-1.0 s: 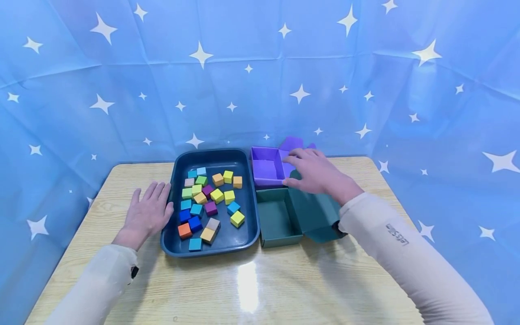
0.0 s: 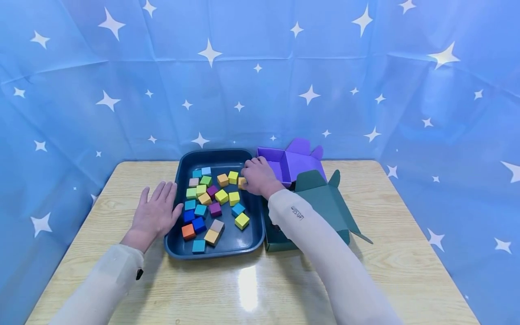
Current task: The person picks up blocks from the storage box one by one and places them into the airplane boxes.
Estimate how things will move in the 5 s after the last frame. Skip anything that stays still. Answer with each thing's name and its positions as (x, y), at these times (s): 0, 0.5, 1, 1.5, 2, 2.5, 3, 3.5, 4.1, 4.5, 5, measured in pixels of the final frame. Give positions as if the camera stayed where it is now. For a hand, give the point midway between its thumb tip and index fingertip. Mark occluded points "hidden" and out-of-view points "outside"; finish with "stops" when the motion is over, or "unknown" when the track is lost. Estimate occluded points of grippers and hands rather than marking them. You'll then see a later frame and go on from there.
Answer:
orange block: (242, 182) (242, 182) (241, 183) (240, 182) (241, 177) (259, 162) (266, 158) (262, 158) (260, 163) (260, 166) (264, 165)
right hand: (249, 182) (251, 180) (249, 181) (247, 182) (249, 177) (266, 164) (272, 159) (269, 160) (269, 164) (269, 167) (273, 168)

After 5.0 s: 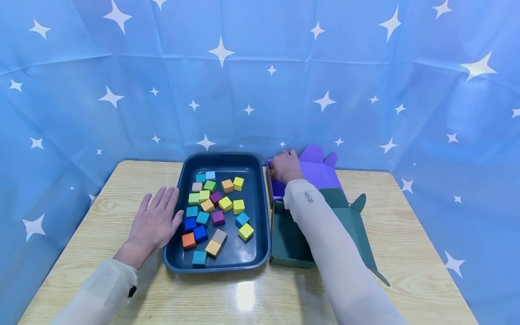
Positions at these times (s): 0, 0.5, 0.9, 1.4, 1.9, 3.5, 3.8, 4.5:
yellow block: (238, 183) (238, 183) (238, 183) (238, 183) (237, 183) (283, 166) (282, 168) (280, 174)
right hand: (281, 175) (281, 170) (261, 168) (247, 182) (246, 184) (291, 163) unknown

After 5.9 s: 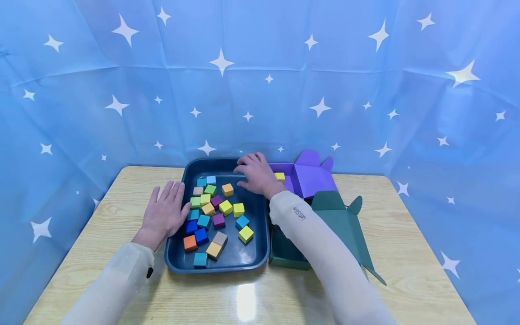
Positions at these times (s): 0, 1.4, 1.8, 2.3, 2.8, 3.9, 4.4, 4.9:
orange block: (227, 190) (225, 187) (234, 176) (268, 164) (286, 168) (288, 175) stops
right hand: (242, 179) (229, 189) (237, 177) (272, 165) (291, 171) (296, 173) (294, 176) (292, 171)

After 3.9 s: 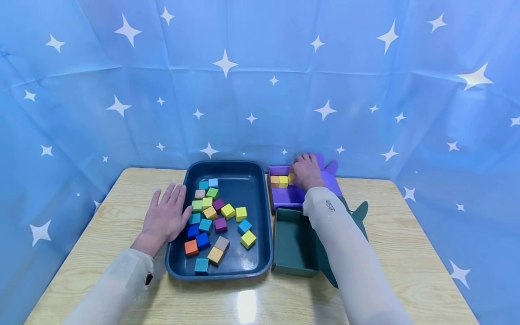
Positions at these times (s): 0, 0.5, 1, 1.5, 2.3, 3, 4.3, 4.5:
yellow block: (241, 214) (241, 214) (241, 214) (241, 214) (241, 214) (241, 214) (247, 193) (259, 183)
right hand: (299, 176) (298, 179) (296, 175) (270, 179) (244, 211) (244, 213) (252, 194) (264, 184)

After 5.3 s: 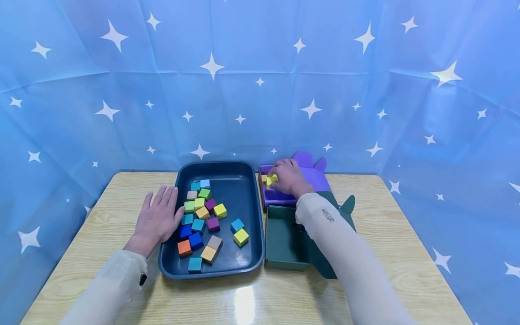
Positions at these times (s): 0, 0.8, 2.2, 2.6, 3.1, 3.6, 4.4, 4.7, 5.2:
yellow block: (220, 211) (220, 211) (220, 211) (220, 211) (220, 210) (220, 210) (243, 189) (267, 180) (275, 180)
right hand: (275, 182) (271, 185) (246, 192) (231, 207) (226, 210) (226, 210) (250, 188) (273, 181) (283, 180)

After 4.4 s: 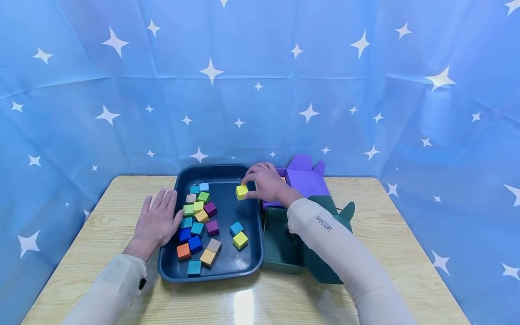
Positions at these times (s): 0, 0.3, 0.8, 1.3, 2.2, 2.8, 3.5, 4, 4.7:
yellow block: (242, 191) (266, 183) (274, 183) (273, 187) stops
right hand: (249, 191) (271, 184) (282, 183) (281, 186) (281, 188) (278, 184) (246, 205) (243, 225) (240, 228)

